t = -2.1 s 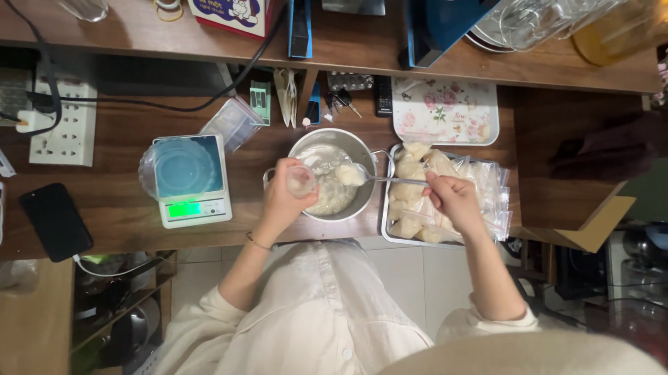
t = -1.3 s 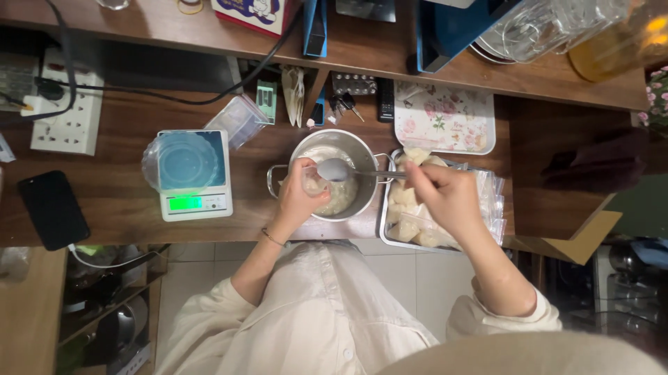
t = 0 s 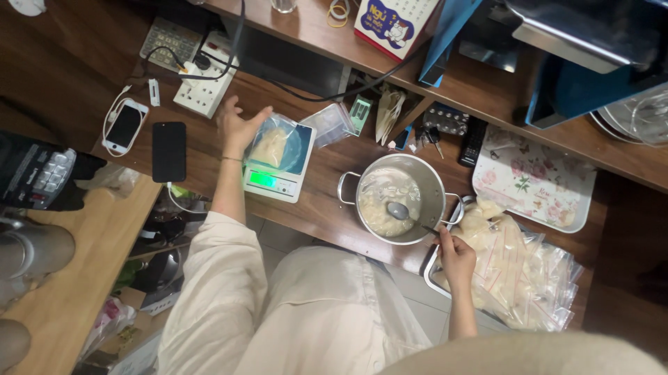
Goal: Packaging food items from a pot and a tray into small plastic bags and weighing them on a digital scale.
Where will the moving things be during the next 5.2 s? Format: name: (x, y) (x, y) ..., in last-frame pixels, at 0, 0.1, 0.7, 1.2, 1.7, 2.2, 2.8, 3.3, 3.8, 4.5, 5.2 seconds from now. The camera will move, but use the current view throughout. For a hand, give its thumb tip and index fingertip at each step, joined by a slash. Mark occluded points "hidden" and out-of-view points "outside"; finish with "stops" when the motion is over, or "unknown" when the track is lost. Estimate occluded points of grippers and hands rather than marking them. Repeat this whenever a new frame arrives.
metal spoon: (416, 222) (418, 222) (420, 222) (418, 209) (392, 192) (385, 222) (422, 227) (461, 222) (436, 213) (418, 224) (407, 214)
small clear zip bag: (272, 144) (272, 144) (272, 144) (277, 139) (272, 132) (267, 134) (361, 190) (388, 204) (383, 203) (376, 205) (375, 204)
left hand: (270, 113)/(235, 97) (263, 112)/(228, 98) (264, 113)/(230, 98) (293, 136)/(262, 117) (289, 134)/(261, 124) (274, 131)/(252, 121) (374, 198)/(363, 173) (398, 215)/(391, 188) (395, 212)/(386, 186) (391, 216)/(376, 190) (368, 215)/(369, 176)
right hand: (444, 229)/(436, 242) (444, 230)/(436, 242) (447, 230)/(439, 243) (441, 221)/(435, 231) (408, 203)/(411, 212) (409, 227)/(408, 239) (457, 240)/(448, 256) (516, 232)/(506, 256) (482, 224)/(480, 239) (432, 234)/(448, 238) (376, 215)/(385, 200)

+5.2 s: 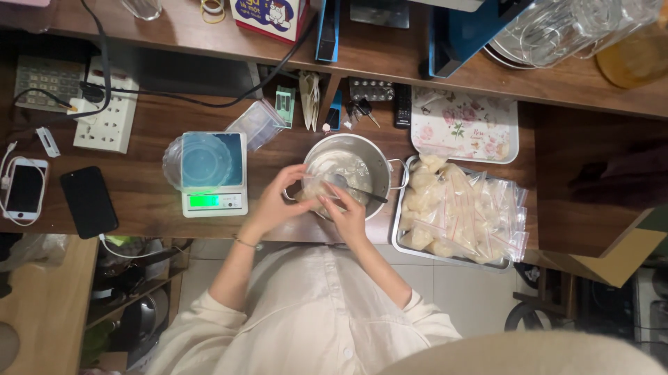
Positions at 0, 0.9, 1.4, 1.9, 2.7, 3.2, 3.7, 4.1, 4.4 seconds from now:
small clear zip bag: (316, 191) (312, 203) (314, 204) (313, 205) (312, 205) (325, 202) (391, 212) (459, 214) (455, 214)
left hand: (312, 203)/(301, 165) (299, 195)/(300, 190) (301, 196)/(302, 192) (305, 197)/(306, 194) (303, 199)/(308, 188) (308, 199)/(312, 193) (337, 200)/(341, 162) (288, 176)/(284, 155) (248, 148)/(233, 130)
right hand: (323, 200)/(327, 183) (325, 199)/(324, 193) (326, 204)/(329, 195) (323, 201)/(323, 195) (322, 206)/(323, 194) (325, 207)/(330, 190) (407, 217)/(406, 212) (484, 211)/(476, 208) (484, 216)/(498, 210)

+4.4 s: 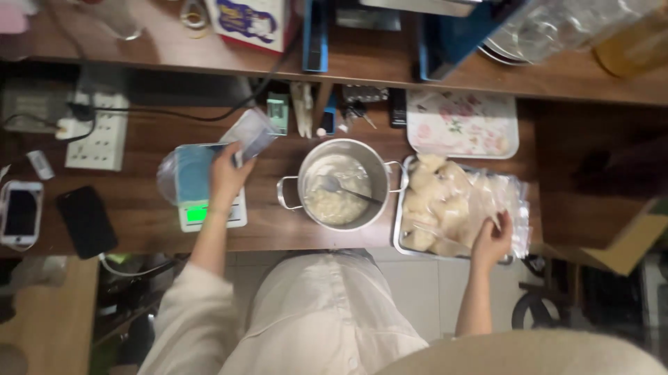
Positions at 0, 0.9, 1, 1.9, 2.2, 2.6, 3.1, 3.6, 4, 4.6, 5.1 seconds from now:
small clear zip bag: hidden (252, 152) (288, 185) (346, 209) stops
left hand: (253, 159)/(238, 143) (254, 153)/(257, 145) (272, 185)/(280, 176) (336, 228)/(338, 217) (332, 226)/(338, 216) (334, 228)/(339, 216) (335, 230)/(340, 218) (334, 231)/(341, 218) (335, 231)/(342, 219) (344, 238)/(346, 225) (344, 240)/(344, 221)
right hand: (492, 218)/(506, 211) (419, 218)/(420, 205) (358, 223)/(357, 203) (342, 234)/(344, 229) (343, 234)/(344, 231) (345, 234)/(346, 231) (346, 235)/(346, 231) (347, 236)/(348, 232) (347, 237)/(349, 232) (357, 225)/(358, 223) (358, 222)/(357, 223)

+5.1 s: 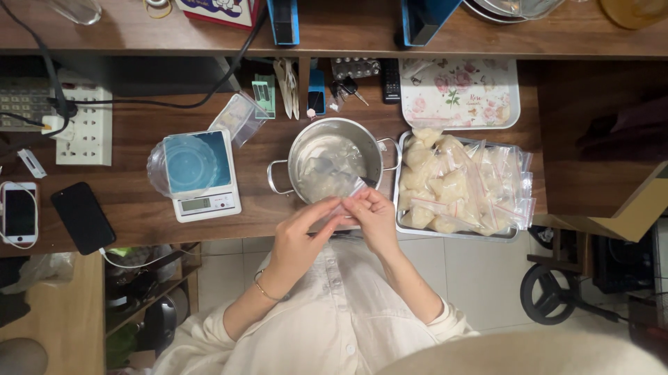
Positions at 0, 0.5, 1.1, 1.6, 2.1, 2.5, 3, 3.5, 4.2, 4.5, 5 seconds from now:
metal spoon: (342, 173) (342, 173) (342, 173) (342, 173) (342, 173) (342, 173) hidden hidden hidden (345, 168) (359, 148)
small clear zip bag: (340, 191) (345, 194) (344, 191) (341, 188) (340, 183) (341, 178) (327, 192) (325, 180) (308, 181) (272, 173) (265, 177)
left hand: (334, 220)/(332, 200) (336, 220)/(338, 203) (334, 221)/(337, 202) (334, 213)/(332, 198) (336, 209)/(338, 190) (339, 202)/(344, 181) (326, 193)/(317, 172) (324, 186)/(315, 179) (331, 197)/(315, 154) (301, 186)/(271, 150) (287, 182)/(268, 159)
right hand: (350, 200)/(350, 201) (350, 206)/(349, 205) (349, 208)/(350, 208) (341, 208)/(342, 202) (342, 197)/(341, 197) (344, 192)/(340, 190) (339, 197)/(342, 198) (334, 186)/(329, 178) (324, 181)/(324, 170) (364, 185)/(371, 172) (378, 162)/(376, 156)

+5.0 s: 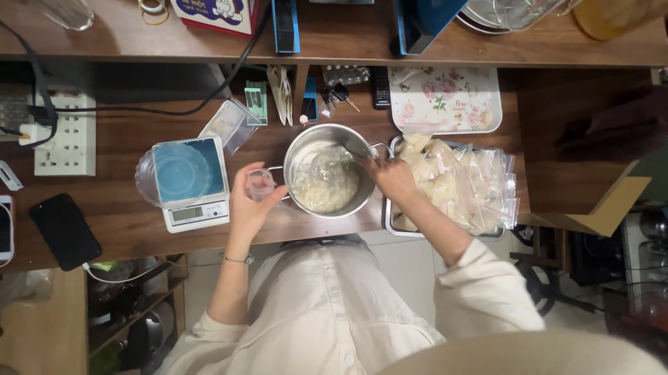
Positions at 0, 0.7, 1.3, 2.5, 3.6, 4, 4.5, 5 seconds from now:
metal spoon: (355, 155) (338, 191) (326, 188) (388, 166) (372, 140) (337, 161) (349, 178) (341, 209)
small clear zip bag: (260, 184) (254, 182) (245, 181) (308, 178) (310, 167) (266, 177) (273, 175) (263, 176)
left hand: (283, 189)/(263, 166) (278, 184)/(257, 168) (270, 179)/(247, 164) (328, 189)/(309, 162) (331, 178)/(304, 153) (289, 175)/(267, 159) (299, 182)/(269, 156) (290, 177)/(259, 156)
right hand: (372, 168)/(369, 162) (349, 185)/(349, 194) (344, 193)/(345, 194) (440, 148)/(442, 168) (418, 108)/(433, 126) (357, 168)/(365, 171) (375, 184)/(383, 184) (363, 208)/(363, 220)

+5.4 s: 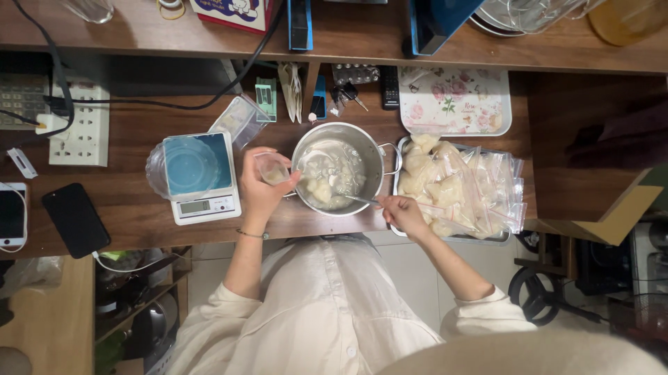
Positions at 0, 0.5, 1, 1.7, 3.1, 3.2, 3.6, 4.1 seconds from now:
metal spoon: (353, 198) (383, 175) (382, 162) (347, 148) (339, 194) (349, 192) (349, 192) (326, 176)
small clear zip bag: (272, 170) (297, 172) (323, 176) (322, 176) (265, 169) stops
left hand: (299, 173)/(271, 151) (318, 180)/(297, 157) (340, 190)/(324, 160) (342, 186)/(320, 158) (290, 172)/(267, 149) stops
right hand: (383, 198)/(380, 210) (423, 171)/(421, 187) (427, 137)/(455, 160) (365, 113)/(391, 125) (356, 197)/(360, 194) (366, 197)/(368, 193) (366, 192)/(373, 197) (347, 187)/(354, 187)

